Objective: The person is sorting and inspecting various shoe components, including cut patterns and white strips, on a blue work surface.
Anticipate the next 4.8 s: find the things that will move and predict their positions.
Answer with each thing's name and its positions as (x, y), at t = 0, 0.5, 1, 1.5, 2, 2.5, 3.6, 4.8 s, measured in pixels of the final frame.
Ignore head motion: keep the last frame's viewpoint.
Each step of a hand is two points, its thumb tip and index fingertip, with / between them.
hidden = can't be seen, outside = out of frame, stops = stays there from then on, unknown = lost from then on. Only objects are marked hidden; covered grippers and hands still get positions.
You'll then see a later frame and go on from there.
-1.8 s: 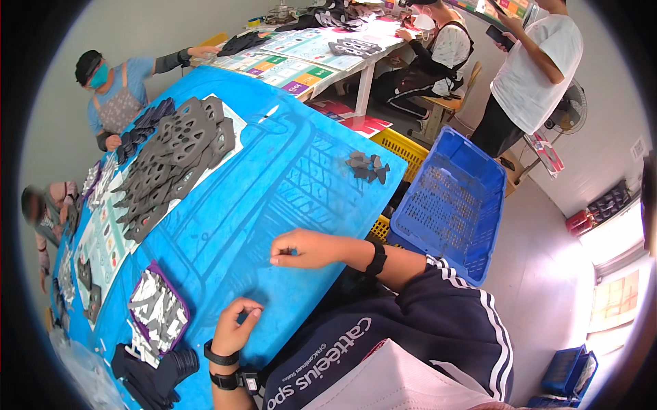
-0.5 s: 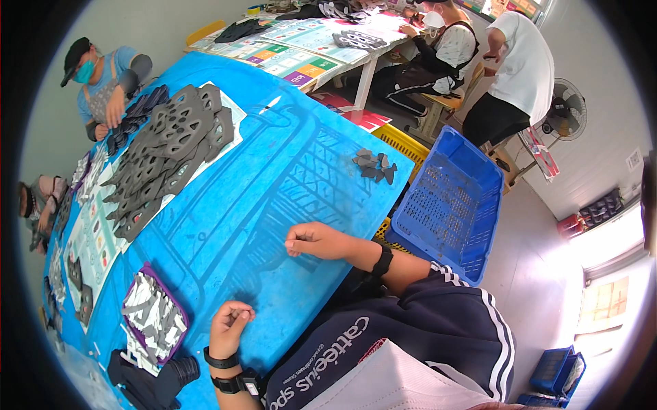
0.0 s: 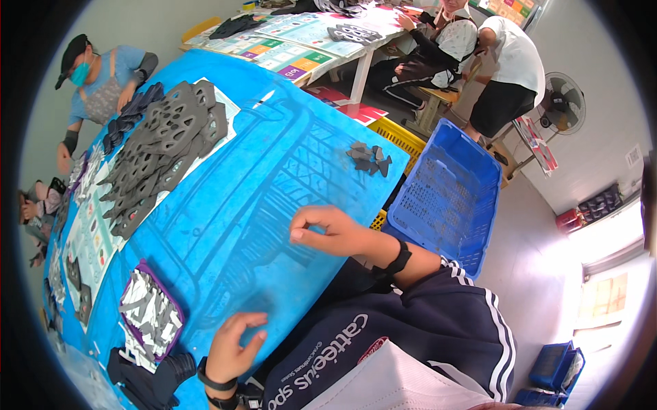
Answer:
left hand: (264, 334)/(262, 319) (301, 356)/(304, 338) (313, 321)/(316, 310) (284, 308)/(291, 300) (279, 305)/(286, 296) (281, 301)/(290, 291) unknown
right hand: (296, 236)/(295, 235) (367, 221)/(353, 197) (354, 235)/(332, 208) (343, 222)/(319, 195) (408, 256)/(487, 120) (401, 135)/(423, 82) (254, 326)/(208, 365) outside/(251, 409)

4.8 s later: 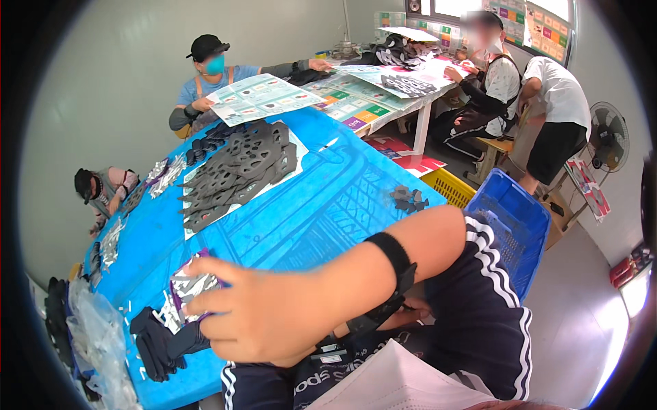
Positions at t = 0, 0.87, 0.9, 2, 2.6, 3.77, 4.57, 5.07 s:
right hand: (246, 347)/(238, 338) (412, 319)/(400, 305) (412, 318)/(401, 303) (447, 292)/(448, 280) (440, 153)/(445, 147) (253, 139)/(258, 138) (253, 209)/(258, 205) outside

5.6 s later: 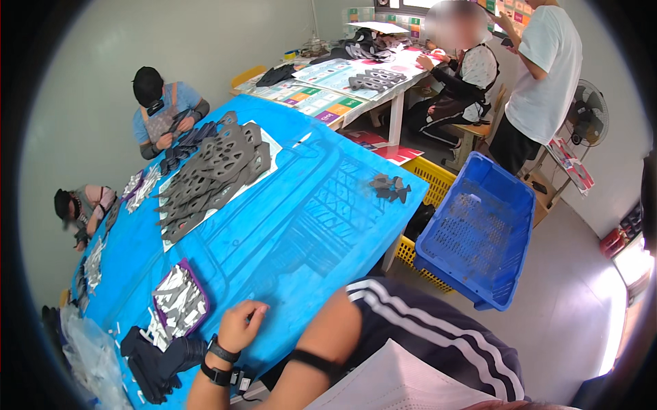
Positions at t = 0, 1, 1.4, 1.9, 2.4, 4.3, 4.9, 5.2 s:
printed sheet stacked with grey shoe cutouts: (212, 176) (212, 176) (214, 182) (215, 182) (215, 181) (165, 235) (165, 229) (177, 222)
left hand: (261, 308)/(263, 309) (253, 278)/(254, 278) (260, 279)/(260, 280) (261, 281)/(261, 280) (258, 281)/(259, 282) (261, 285)/(260, 281) (147, 253)/(145, 249) (169, 234)/(159, 215)
right hand: (225, 405)/(226, 394) (284, 200)/(273, 187) (278, 165)/(285, 153) (276, 169)/(283, 161) (271, 178)/(282, 163) (213, 213)/(210, 206) (211, 217)/(212, 217) (223, 203)/(223, 201)

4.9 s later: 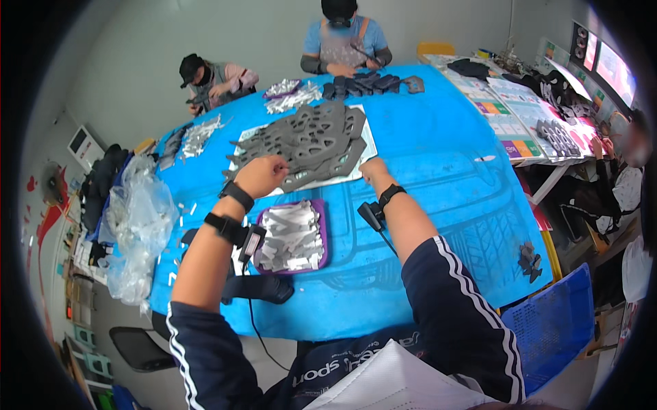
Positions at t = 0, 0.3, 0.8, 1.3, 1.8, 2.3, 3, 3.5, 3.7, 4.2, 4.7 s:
printed sheet stacked with grey shoe cutouts: (303, 147) (321, 149) (334, 154) (339, 154) (353, 155) (322, 154) (321, 147) (327, 143) (331, 159) (326, 153) (333, 153)
few grey perforated shoe cutouts: hidden (330, 135) (343, 131) (351, 134) (442, 130) (499, 217) stops
grey perforated shoe cutout: hidden hidden hidden hidden hidden (372, 157) (369, 160) (367, 156) (360, 147) (307, 78) (321, 137)
left hand: (288, 173)/(286, 166) (315, 163)/(313, 137) (341, 147)/(314, 128) (338, 149)/(323, 133) (430, 127)/(425, 130) (448, 165)/(445, 152) (371, 187)/(375, 154) (340, 164)/(346, 150) (332, 149)/(341, 139) (298, 116)/(308, 88) (323, 181)/(327, 130)
right hand: (361, 168)/(362, 168) (382, 164)/(382, 162) (393, 173)/(392, 174) stops

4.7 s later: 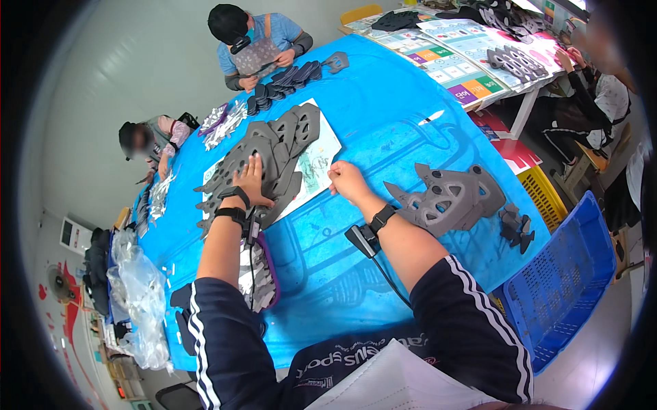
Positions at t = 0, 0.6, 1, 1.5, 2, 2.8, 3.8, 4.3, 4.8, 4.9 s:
printed sheet stacked with grey shoe cutouts: (271, 172) (271, 173) (272, 172) (267, 176) (264, 181) (262, 181) (253, 183) (257, 172) (252, 176) (252, 173)
stack of grey perforated shoe cutouts: (277, 190) (269, 179) (258, 158) (251, 153) (247, 157) (254, 109) (429, 185) (445, 178) stops
left hand: (269, 205)/(255, 153) (261, 189)/(269, 167) (254, 184)/(258, 168) (253, 181)/(251, 165) (215, 160)/(220, 153) (217, 105)/(226, 89) (422, 163)/(430, 149) (342, 167)/(354, 135) (315, 168)/(324, 142) (315, 164)/(323, 140)
right hand: (327, 171)/(327, 172) (326, 172)/(326, 172) (326, 172)/(327, 174) (325, 173)/(325, 173) (326, 172)/(327, 172) (326, 171)/(326, 173) (322, 171)/(322, 175) (314, 173)/(313, 176) (316, 177)/(320, 177) (316, 179)/(320, 178)

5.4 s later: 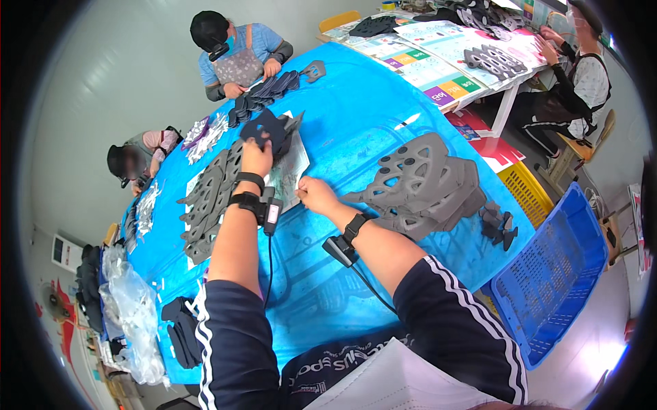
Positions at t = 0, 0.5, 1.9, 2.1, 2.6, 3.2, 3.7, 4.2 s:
printed sheet stacked with grey shoe cutouts: (224, 193) (257, 181) (213, 204) (224, 190) (235, 183) (233, 185) (238, 188) (238, 194)
bunch of grey shoe cutouts with dark backing: (267, 133) (263, 106) (381, 190) stops
small grey perforated heel piece: (318, 167) (318, 167) (318, 167) (315, 143) (318, 139) (410, 138) (396, 155) (396, 155)
left hand: (264, 142)/(258, 136) (266, 114)/(264, 105) (301, 189)/(295, 155) (325, 168)/(332, 136) (313, 168)/(313, 151) (354, 155)/(375, 145) outside (246, 398)/(247, 400)
right hand: (291, 191)/(296, 190) (290, 191)/(293, 189) (273, 209)/(273, 206) (289, 188)/(287, 183) (287, 188)/(283, 190) (286, 194)/(289, 191) (291, 188)/(296, 188) (307, 182)/(313, 182)

